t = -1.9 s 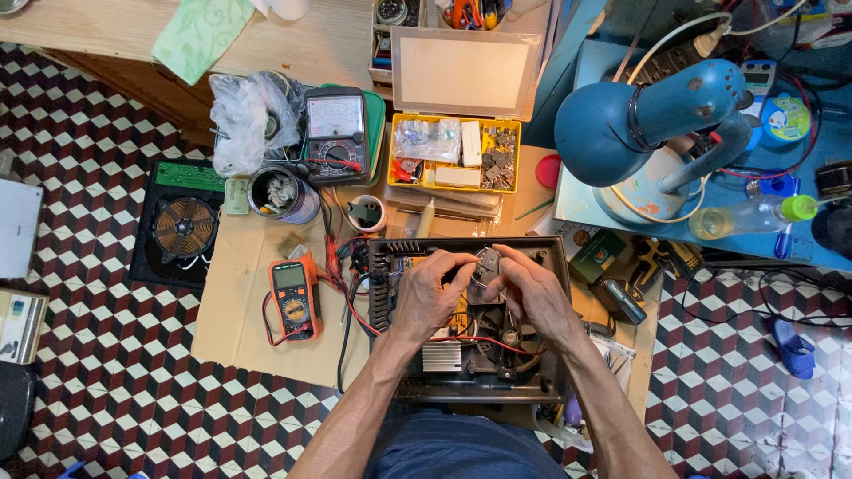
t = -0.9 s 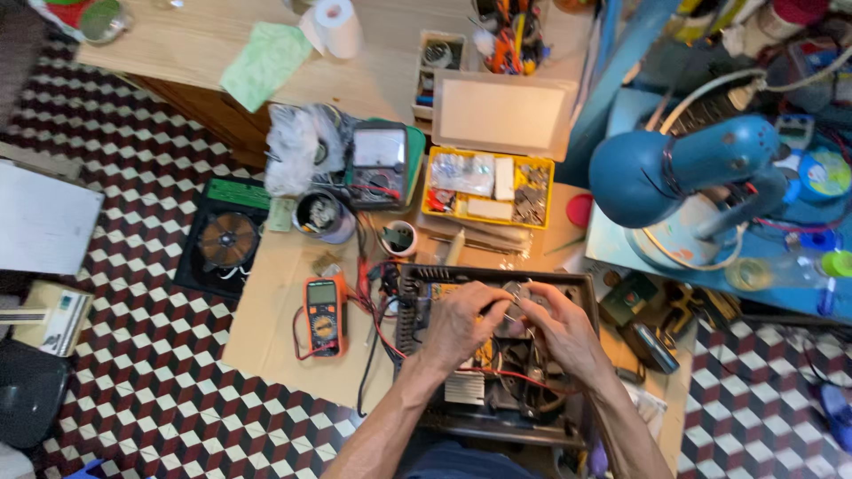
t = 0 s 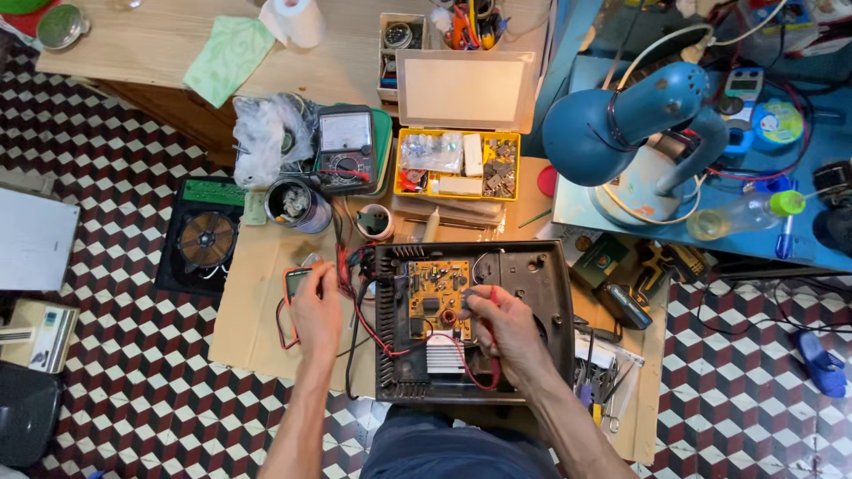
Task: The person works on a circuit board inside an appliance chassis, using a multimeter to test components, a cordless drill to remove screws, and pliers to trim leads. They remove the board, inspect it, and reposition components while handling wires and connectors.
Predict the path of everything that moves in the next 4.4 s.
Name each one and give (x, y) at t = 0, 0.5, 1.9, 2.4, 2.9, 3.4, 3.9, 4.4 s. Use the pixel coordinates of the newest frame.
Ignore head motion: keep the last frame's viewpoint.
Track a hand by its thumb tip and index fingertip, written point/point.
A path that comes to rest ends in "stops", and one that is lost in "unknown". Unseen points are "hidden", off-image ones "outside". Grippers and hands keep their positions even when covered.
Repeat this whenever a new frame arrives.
yellow and black cordless drill: (655, 274) (655, 274) (655, 274) (655, 274) (655, 274) (655, 274) (655, 274) (639, 306)
small black rectifier component: (473, 295) hidden (467, 350) (540, 303) (551, 306) (575, 248) (566, 210) (566, 210)
red multimeter probe: (487, 333) (310, 312) (302, 270) stops
left hand: (332, 267)/(328, 260) (303, 344)/(304, 321) (415, 346)/(414, 351) (414, 347)/(402, 351) (424, 343)/(415, 339) (424, 343)/(408, 337) (384, 308)/(375, 293) (357, 325)/(342, 327)
right hand: (475, 297)/(467, 293) (283, 286)/(282, 269) (472, 354)/(472, 350) (545, 310)/(550, 307) (551, 303)/(552, 298) (578, 261)/(582, 257) (645, 279)/(646, 276) (634, 295)/(637, 297)

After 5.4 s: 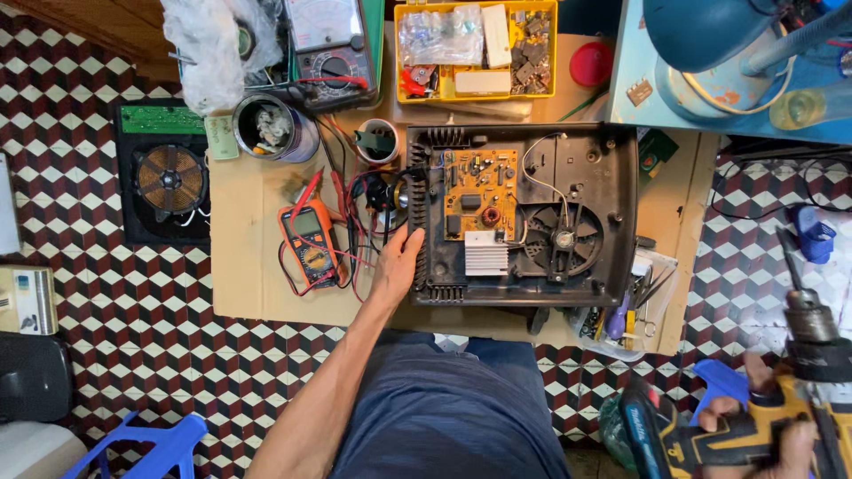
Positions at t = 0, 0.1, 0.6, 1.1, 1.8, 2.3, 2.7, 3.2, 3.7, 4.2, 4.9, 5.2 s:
yellow and black cordless drill: (772, 412) (750, 405) (612, 338) (608, 324) (625, 251) (595, 225) (548, 197) (533, 193) (511, 143) (509, 136) (515, 137) (515, 140)
left hand: (420, 234)/(421, 222) (425, 234)/(425, 220) (444, 263)/(442, 242) (459, 274)/(453, 240) (455, 238)/(436, 207) (456, 239)/(439, 203) (431, 212)/(402, 185) (434, 230)/(414, 194) (434, 228)/(426, 188) stops
right hand: (811, 426)/(767, 378) (757, 399)/(730, 359) (572, 351)/(568, 321) (566, 332)/(574, 326) (581, 252)/(588, 246) (554, 232)/(559, 231) (513, 214)/(521, 200) (498, 209)/(509, 199) (484, 167)/(498, 157) (464, 167)/(478, 146) (468, 174)/(486, 151) (470, 180)/(485, 152)

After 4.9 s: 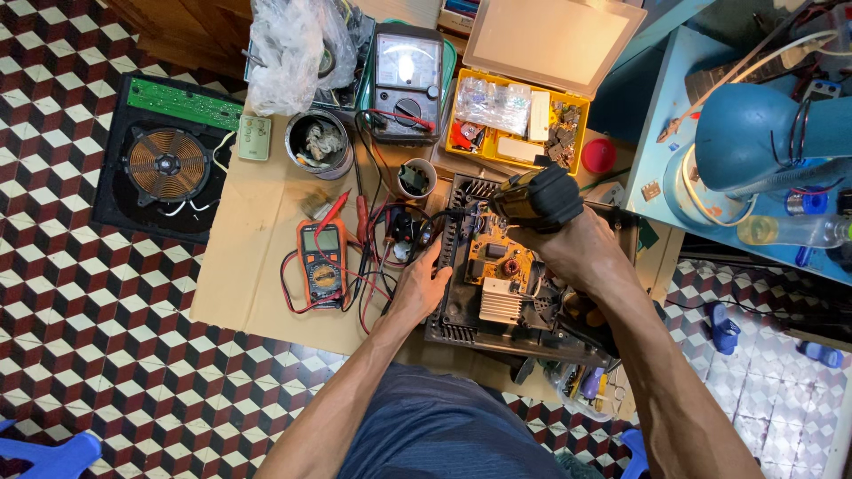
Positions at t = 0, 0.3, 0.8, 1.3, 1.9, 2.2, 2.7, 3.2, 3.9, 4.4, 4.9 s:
yellow and black cordless drill: (542, 206) (541, 209) (548, 215) (611, 265) (709, 422) (748, 445) (777, 431) (756, 399) (669, 373) (662, 380) (671, 399)
left hand: (446, 270)/(442, 231) (446, 271)/(442, 230) (444, 269)/(439, 230) (464, 248)/(457, 215) (529, 287)/(529, 277) (586, 264)/(578, 259) (573, 214)/(571, 207) (551, 250)/(541, 249) (450, 277)/(450, 261) (456, 274)/(452, 258) (465, 282)/(473, 259)
right hand: (512, 233)/(523, 215) (511, 238)/(521, 215) (517, 238)/(526, 217) (556, 273)/(570, 250) (639, 412)/(638, 404) (681, 417)/(674, 405) (699, 401)/(691, 392) (682, 378)/(676, 366) (609, 369)/(611, 362) (603, 375)/(604, 367) (613, 388)/(610, 379)

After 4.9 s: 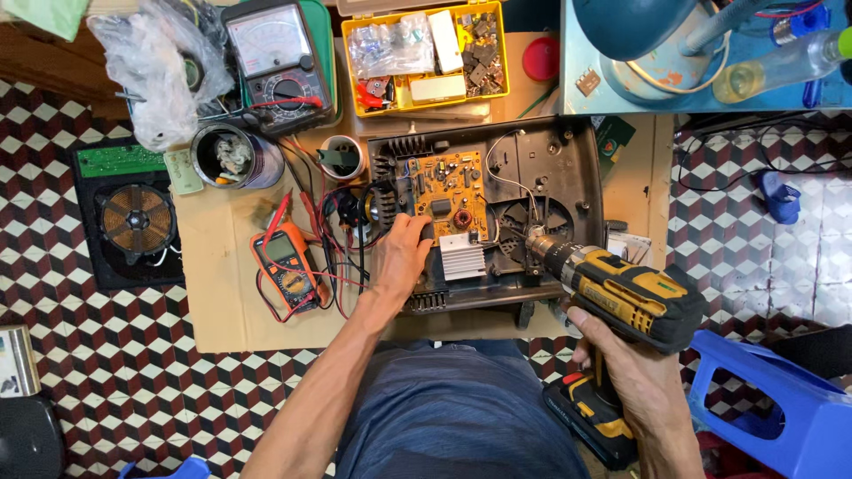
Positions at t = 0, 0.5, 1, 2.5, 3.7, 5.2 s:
yellow and black cordless drill: (620, 313) (724, 358) (775, 264) (684, 146) stops
circuit board with heatsink: (450, 206) (454, 197) (449, 202) (475, 203) (459, 199) (478, 228)
left hand: (429, 242)/(429, 217) (440, 234)/(431, 210) (428, 221)/(429, 217) (442, 225)/(455, 225) (424, 225)/(457, 209) (425, 233)/(461, 230)
right hand: (576, 314)/(579, 303) (678, 342)/(675, 324) (752, 246)/(739, 238) (506, 279)/(531, 220) (500, 271)/(517, 222) (529, 249)/(536, 222)

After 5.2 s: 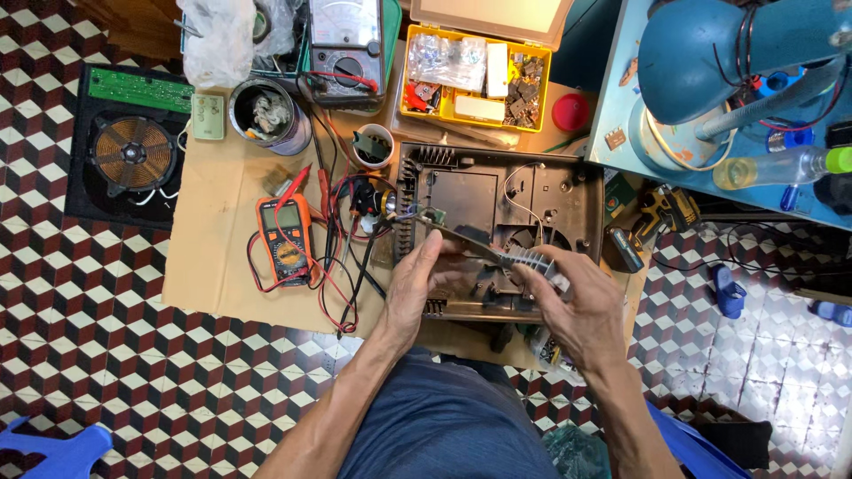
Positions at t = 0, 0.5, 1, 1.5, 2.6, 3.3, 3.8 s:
circuit board with heatsink: (479, 246) (491, 270) (492, 267) (486, 263) (482, 245) stops
small black rectifier component: (615, 137) (615, 137) (615, 137) (615, 137) (615, 160) (564, 213) (582, 220)
left hand: (432, 240)/(462, 245) (493, 265)/(473, 217) (487, 241)/(483, 227) (485, 232)/(483, 226) (471, 213)/(476, 205) (475, 214)/(480, 206) (482, 232)/(485, 213)
right hand: (524, 275)/(535, 252) (534, 210)/(534, 234) (523, 193)/(526, 218) (524, 191)/(520, 209) (601, 161)/(613, 161) (571, 211)/(562, 210) (584, 220)/(580, 205)

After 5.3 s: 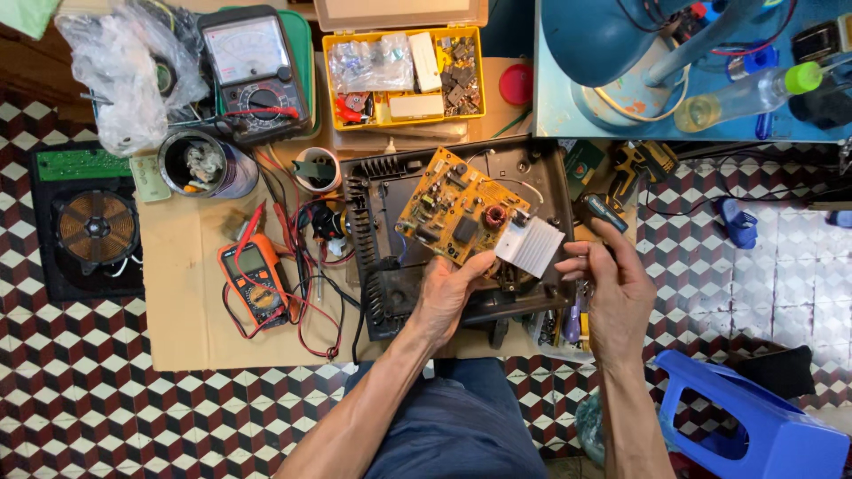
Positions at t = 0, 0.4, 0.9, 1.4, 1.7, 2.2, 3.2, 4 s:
circuit board with heatsink: (469, 213) (474, 134) (476, 152) (459, 169) (456, 171) (457, 171) (458, 179) (457, 193)
blue desk lamp: (626, 37) (626, 37) (626, 37) (624, 10) (613, 46) (608, 72) stops
small black rectifier component: hidden (556, 180) (717, 144) outside outside outside (503, 209) (494, 222)
left hand: (486, 256)/(493, 240) (490, 173)/(490, 158) (486, 190)/(487, 174) (471, 202)/(471, 187) (470, 205)/(473, 191) (465, 204)/(470, 187) (470, 219)/(477, 203) (473, 245)/(464, 219)
right hand: (598, 246)/(595, 222) (574, 192)/(563, 171) (750, 138)/(716, 115) outside outside outside (496, 221)/(507, 194) (492, 236)/(496, 205)

